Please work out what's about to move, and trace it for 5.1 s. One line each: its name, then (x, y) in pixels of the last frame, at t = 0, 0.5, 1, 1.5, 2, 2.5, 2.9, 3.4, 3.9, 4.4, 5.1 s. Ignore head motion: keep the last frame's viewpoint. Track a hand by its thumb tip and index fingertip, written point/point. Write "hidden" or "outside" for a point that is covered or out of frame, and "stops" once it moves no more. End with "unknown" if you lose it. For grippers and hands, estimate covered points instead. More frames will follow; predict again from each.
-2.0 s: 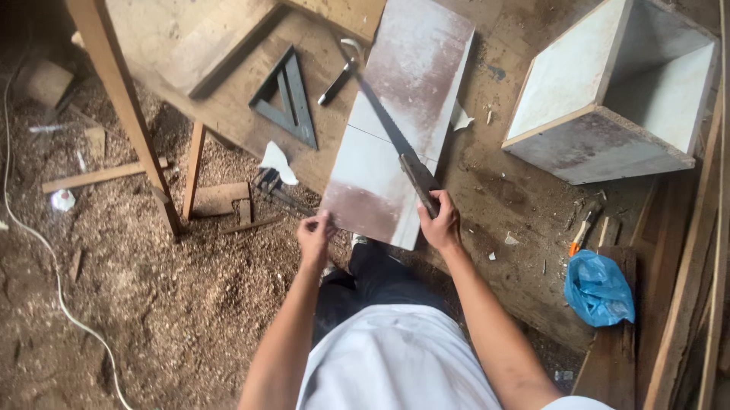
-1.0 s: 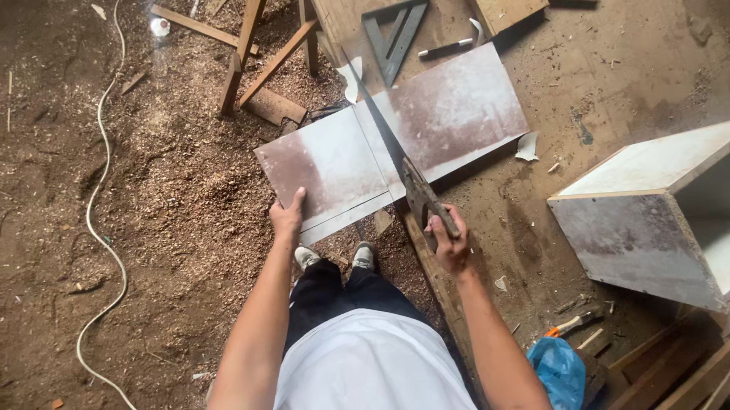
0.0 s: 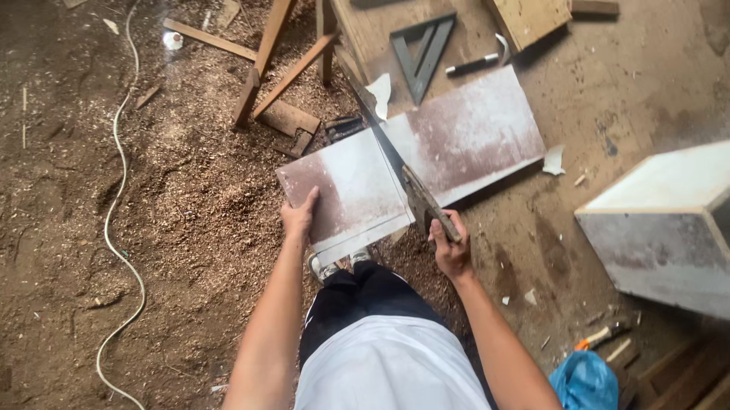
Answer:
hand saw with wooden handle: (405, 172) (409, 165) (409, 158) (400, 152) (413, 167) (408, 156) (406, 157) (409, 152) (409, 155) (408, 149) (409, 156)
right hand: (433, 222)/(433, 219) (436, 215)/(435, 210) (436, 206)/(433, 221) (418, 186)/(415, 199) (437, 208)/(430, 219) (429, 193)/(425, 204) (420, 183)/(421, 199) (432, 190)/(427, 198) (433, 191)/(427, 203) (435, 187)/(423, 195) (438, 193)/(428, 205)

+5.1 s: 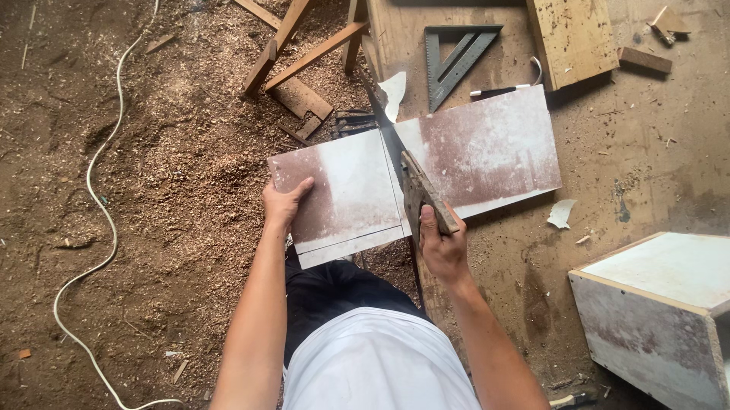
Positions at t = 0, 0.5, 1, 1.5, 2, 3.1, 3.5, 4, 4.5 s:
hand saw with wooden handle: (406, 166) (397, 151) (405, 173) (411, 182) (396, 167) (410, 197) (402, 186) (417, 204) (422, 220)
right hand: (428, 212)/(416, 221) (410, 188)/(402, 194) (418, 217)/(411, 225) (424, 222)/(416, 219) (402, 203)/(401, 220) (420, 242)/(413, 239) (403, 225)/(401, 240) (429, 252)/(419, 262) (432, 274)/(432, 288)

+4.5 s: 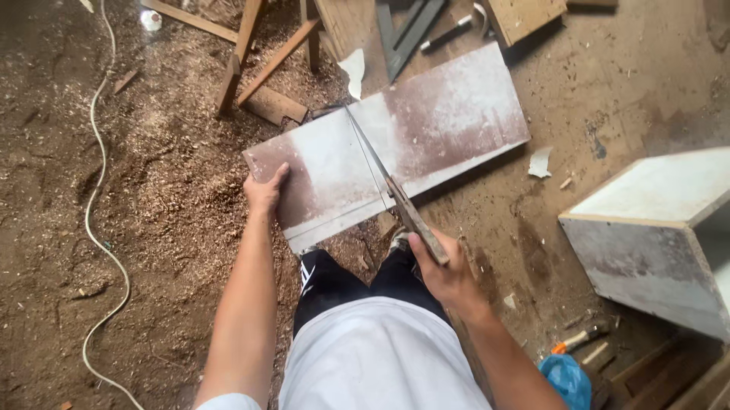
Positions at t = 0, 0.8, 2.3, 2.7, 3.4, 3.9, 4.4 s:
hand saw with wooden handle: (396, 190) (390, 192) (388, 163) (377, 150) (398, 167) (387, 145) (395, 182)
white and reddish-brown board: (390, 148) (391, 147) (391, 141) (395, 143) (394, 137) stops
left hand: (288, 168)/(272, 167) (291, 167)/(274, 166) (316, 141)/(297, 161) (320, 138)/(300, 151) (319, 138)/(299, 149) (321, 137)/(302, 146) (320, 130)/(300, 141)
right hand: (414, 239)/(418, 253) (407, 239)/(412, 257) (407, 199)/(414, 215) (386, 172)/(395, 188) (417, 206)/(424, 227) (395, 171)/(401, 193) (419, 232)/(420, 243)

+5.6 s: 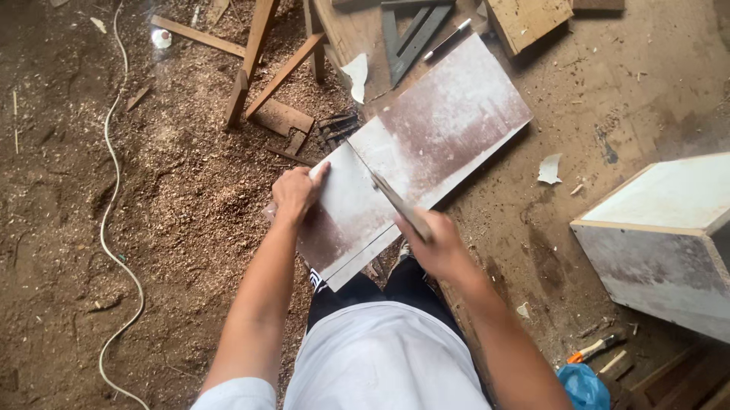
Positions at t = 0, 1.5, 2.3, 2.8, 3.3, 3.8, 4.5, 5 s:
hand saw with wooden handle: (384, 189) (409, 238) (418, 240) (388, 196) (410, 220) (414, 220) (378, 204) (366, 195)
white and reddish-brown board: (400, 162) (404, 175) (407, 175) (404, 167) (399, 177) (400, 176) (396, 181) (391, 180)
left hand: (330, 163)/(309, 170) (332, 169)/(313, 180) (332, 168)/(318, 171) (331, 167)/(313, 179) (330, 171)/(311, 178) (274, 189)/(243, 186) (333, 181)/(308, 182) (337, 178)/(308, 187)
right hand: (398, 221)/(402, 230) (441, 301)/(440, 300) (442, 298)/(441, 307) (398, 231)/(409, 251) (429, 259)/(441, 282) (443, 271)/(441, 272) (391, 239)/(395, 242) (367, 222)/(380, 240)

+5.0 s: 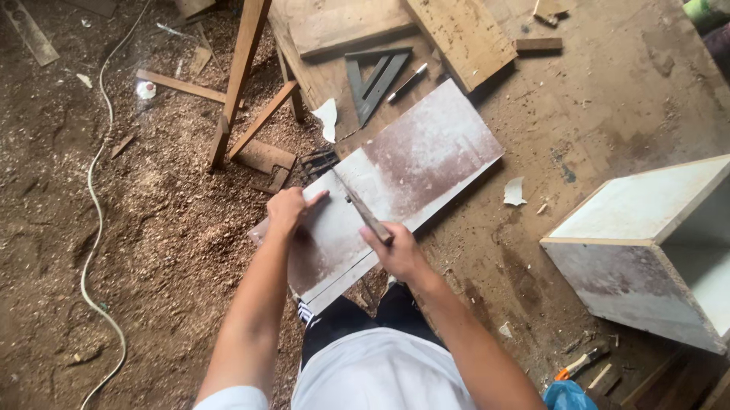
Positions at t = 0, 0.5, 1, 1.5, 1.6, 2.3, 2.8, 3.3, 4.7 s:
hand saw with wooden handle: (358, 204) (357, 200) (393, 232) (367, 206) (381, 232) (350, 177) (378, 244) (349, 177) (380, 228)
left hand: (329, 195)/(301, 205) (314, 180)/(304, 197) stops
right hand: (360, 229)/(372, 247) (362, 225)/(374, 239) (421, 275)/(426, 295) (373, 234)/(387, 255) (399, 275)/(411, 298) (357, 198)/(370, 217) (391, 282)/(402, 298) (346, 192)/(358, 212) (393, 266)/(410, 289)

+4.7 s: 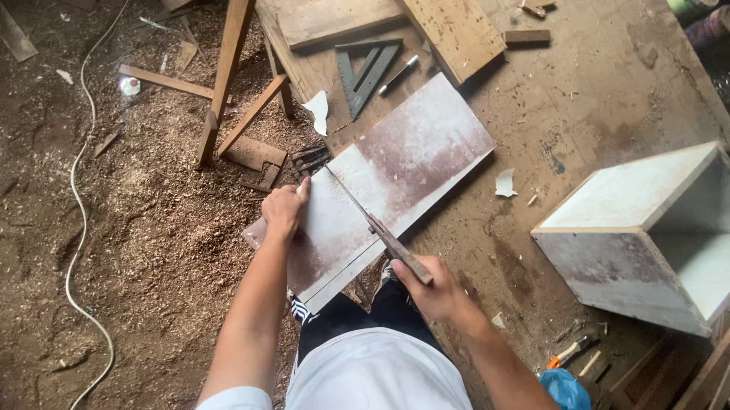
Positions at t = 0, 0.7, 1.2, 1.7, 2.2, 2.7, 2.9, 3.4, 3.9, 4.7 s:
hand saw with wooden handle: (376, 225) (381, 223) (336, 181) (385, 228) (378, 222) (353, 182) (352, 192) (370, 208) (387, 229) (365, 207)
white and reddish-brown board: (372, 191) (375, 188) (375, 190) (375, 186) (379, 182) stops
right hand: (391, 263)/(409, 285) (399, 259)/(412, 281) (334, 194)/(346, 215) (412, 269)/(424, 294) (392, 257)/(407, 276) (362, 205)/(374, 224) (356, 216)/(370, 235) (383, 245)/(395, 267) (409, 272)/(425, 295) (378, 246)/(390, 266)

